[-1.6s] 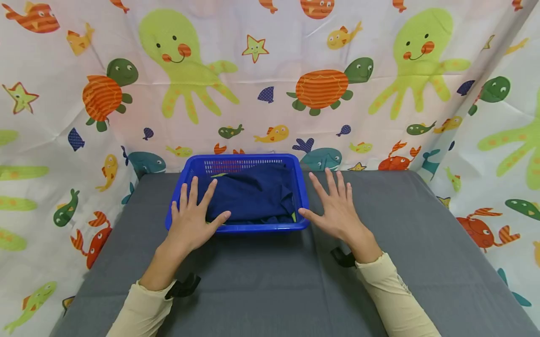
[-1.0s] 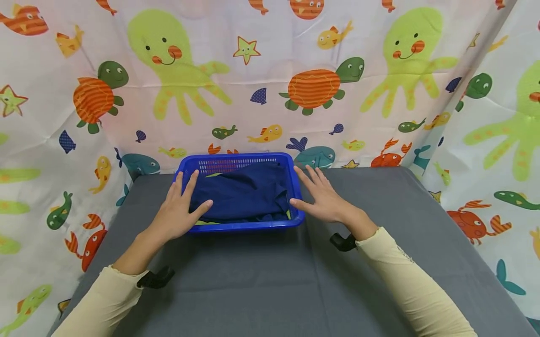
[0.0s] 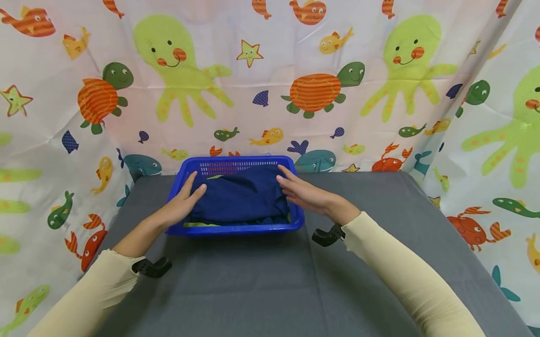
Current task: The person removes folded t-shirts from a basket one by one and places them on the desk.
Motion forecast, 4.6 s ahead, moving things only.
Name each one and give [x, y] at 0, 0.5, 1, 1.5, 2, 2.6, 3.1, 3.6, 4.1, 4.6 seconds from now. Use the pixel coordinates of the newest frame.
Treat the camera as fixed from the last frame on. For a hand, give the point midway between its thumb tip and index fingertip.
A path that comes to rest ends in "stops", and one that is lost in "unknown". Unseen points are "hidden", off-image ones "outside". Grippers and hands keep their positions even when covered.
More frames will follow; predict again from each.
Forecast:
navy blue folded t-shirt: [241, 196] [241, 196] [237, 191] [233, 195] [234, 196] [233, 191] [236, 181] [240, 173] [263, 167] [289, 163]
left hand: [205, 178] [201, 177] [199, 167] [203, 169] [215, 175] [214, 181] [213, 170] [214, 161] [233, 154] [260, 151]
right hand: [280, 171] [279, 171] [277, 165] [270, 169] [263, 172] [258, 180] [266, 166] [274, 154] [295, 146] [317, 144]

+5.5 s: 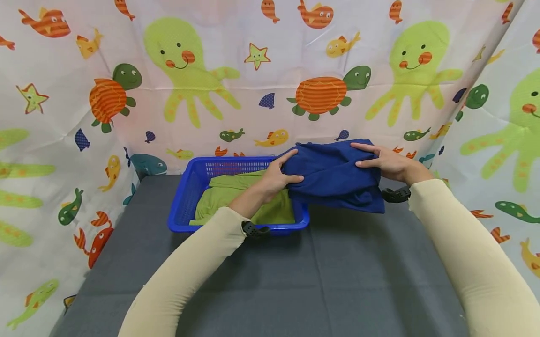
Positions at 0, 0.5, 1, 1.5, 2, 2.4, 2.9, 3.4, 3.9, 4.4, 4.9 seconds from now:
navy blue folded t-shirt: [334, 174] [347, 174] [348, 185] [353, 191] [354, 193] [354, 192] [356, 197] [352, 200] stops
left hand: [302, 164] [315, 166] [325, 173] [331, 177] [335, 174] [337, 175] [337, 175] [333, 172] [332, 171] [332, 178] [317, 181]
right hand: [353, 155] [363, 157] [371, 165] [370, 169] [369, 172] unknown

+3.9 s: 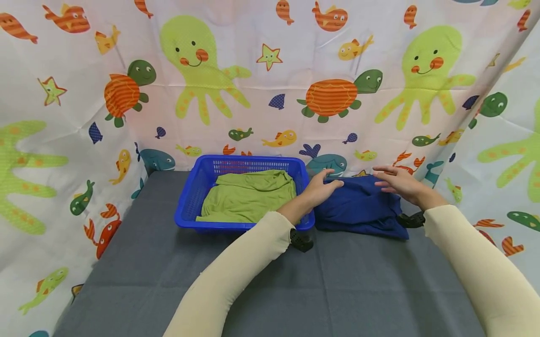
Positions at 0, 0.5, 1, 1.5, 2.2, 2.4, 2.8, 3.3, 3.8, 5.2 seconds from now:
left hand: [340, 175] [339, 182] [325, 184] [309, 192] [276, 188] [263, 191] [234, 188] [226, 187] [228, 186] [238, 195]
right hand: [373, 169] [358, 175] [347, 182] [332, 182] [309, 187] [300, 186] [284, 188] [281, 188] [281, 186] [274, 189]

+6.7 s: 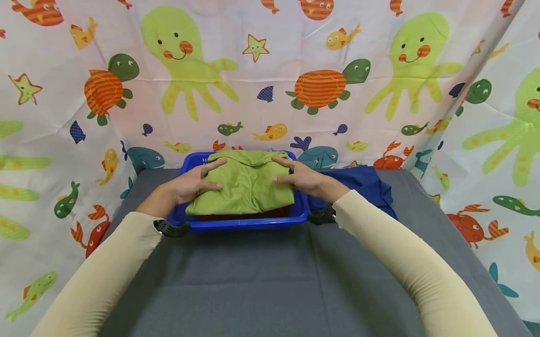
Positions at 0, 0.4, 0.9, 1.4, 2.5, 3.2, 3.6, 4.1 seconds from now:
lime green folded t-shirt: [244, 183] [248, 177] [256, 178] [269, 180] [305, 188] [334, 193] [346, 202] [361, 212]
left hand: [228, 172] [230, 165] [237, 166] [247, 167] [279, 176] [307, 183] [321, 193] [335, 204]
right hand: [274, 167] [280, 159] [289, 161] [302, 162] [334, 170] [360, 177] [372, 186] [385, 193]

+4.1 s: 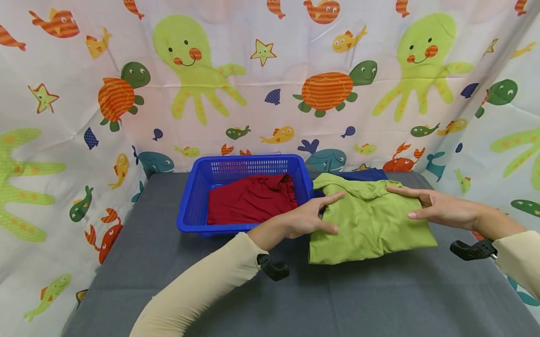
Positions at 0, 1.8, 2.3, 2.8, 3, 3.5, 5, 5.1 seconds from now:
lime green folded t-shirt: [370, 219] [420, 255] [418, 251] [413, 251] [411, 248] [406, 234] stops
left hand: [343, 210] [391, 249] [386, 255] [380, 251] [378, 249] [362, 246] [313, 221] [308, 216]
right hand: [396, 200] [435, 227] [432, 228] [433, 223] [442, 215] [427, 196] [355, 196] [351, 196]

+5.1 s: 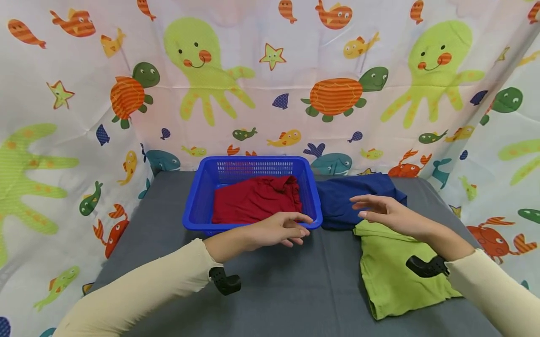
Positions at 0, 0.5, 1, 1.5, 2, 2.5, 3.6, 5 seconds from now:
left hand: [311, 226] [282, 207] [263, 197] [243, 192] [231, 189] [231, 193] [237, 194] [238, 196]
right hand: [356, 206] [334, 201] [318, 198] [305, 193] [288, 185] [284, 188] [278, 191] [274, 197]

